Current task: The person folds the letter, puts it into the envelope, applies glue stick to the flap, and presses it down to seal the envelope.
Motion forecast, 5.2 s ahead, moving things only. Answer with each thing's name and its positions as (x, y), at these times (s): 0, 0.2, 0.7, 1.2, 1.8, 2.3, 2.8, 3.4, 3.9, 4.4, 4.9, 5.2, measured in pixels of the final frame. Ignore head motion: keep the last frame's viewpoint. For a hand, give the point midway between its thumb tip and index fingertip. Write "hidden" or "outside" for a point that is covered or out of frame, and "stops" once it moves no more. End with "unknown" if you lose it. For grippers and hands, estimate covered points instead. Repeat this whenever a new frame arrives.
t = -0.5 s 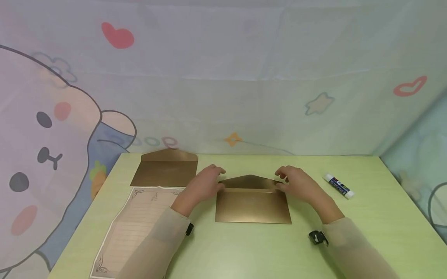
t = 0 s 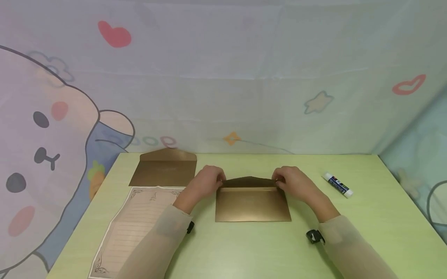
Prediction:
gold-brown envelope: (253, 204) (253, 204) (251, 206) (251, 206) (251, 206) (251, 206) (251, 206) (246, 206) (250, 206) (251, 207) (250, 195) (250, 185)
left hand: (222, 180) (221, 182) (220, 190) (226, 198) (244, 203) (235, 205) (229, 207) (233, 205) (233, 205) (230, 207) (222, 199) (221, 189)
right hand: (271, 180) (272, 182) (272, 192) (268, 196) (254, 203) (260, 203) (267, 202) (241, 199) (256, 202) (267, 207) (271, 201) (272, 193)

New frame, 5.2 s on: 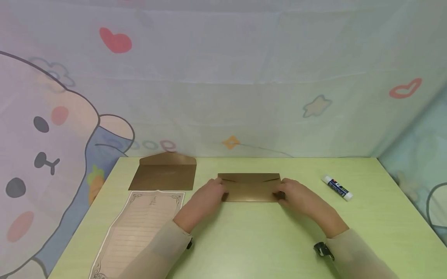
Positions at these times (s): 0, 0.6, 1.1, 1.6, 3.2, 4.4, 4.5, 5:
gold-brown envelope: (250, 188) (249, 174) stops
cream letter paper with ornate border: (141, 230) (141, 230) (141, 230) (141, 230) (141, 227) (232, 182) (239, 183) (246, 184)
left hand: (221, 192) (223, 178) (222, 175) (211, 173) (128, 197) (208, 160) (212, 161) (219, 162)
right hand: (271, 196) (269, 182) (270, 178) (269, 174) (275, 184) (265, 171) (264, 171) (270, 167)

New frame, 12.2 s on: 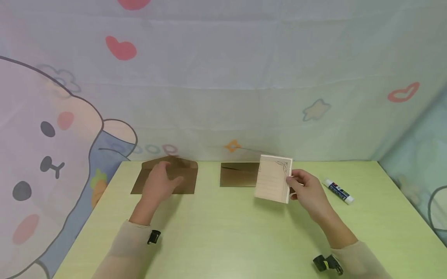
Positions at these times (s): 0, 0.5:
left hand: (177, 169) (159, 182)

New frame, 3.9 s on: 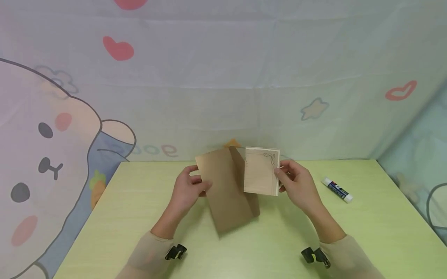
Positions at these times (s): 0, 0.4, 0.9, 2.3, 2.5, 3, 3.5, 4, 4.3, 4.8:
cream letter paper with ornate border: (261, 171) (265, 167) (259, 179) (260, 191) (263, 187) (264, 172) (264, 171) hidden hidden hidden
gold-brown envelope: (226, 192) (232, 184) (235, 185) (244, 191) (247, 187) (249, 186) (248, 185) (249, 187) (245, 186) (230, 171)
left hand: (206, 171) (213, 168) (217, 170) (225, 173) (226, 172) (228, 174) (227, 174) (230, 176) (228, 177) (215, 172)
right hand: (270, 168) (273, 166) (264, 175) (256, 184) (258, 182) (258, 179) (259, 180) (259, 181) (257, 179) (266, 170)

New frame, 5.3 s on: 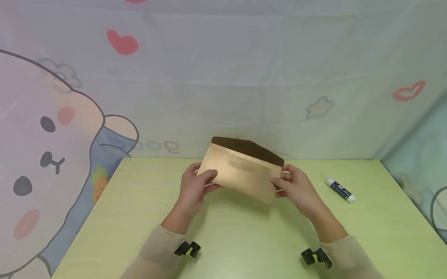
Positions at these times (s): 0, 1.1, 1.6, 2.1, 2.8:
gold-brown envelope: (240, 172) (249, 215) stops
left hand: (213, 167) (212, 201) (213, 203) (213, 203) (209, 182)
right hand: (268, 173) (276, 201) (276, 202) (276, 202) (283, 192)

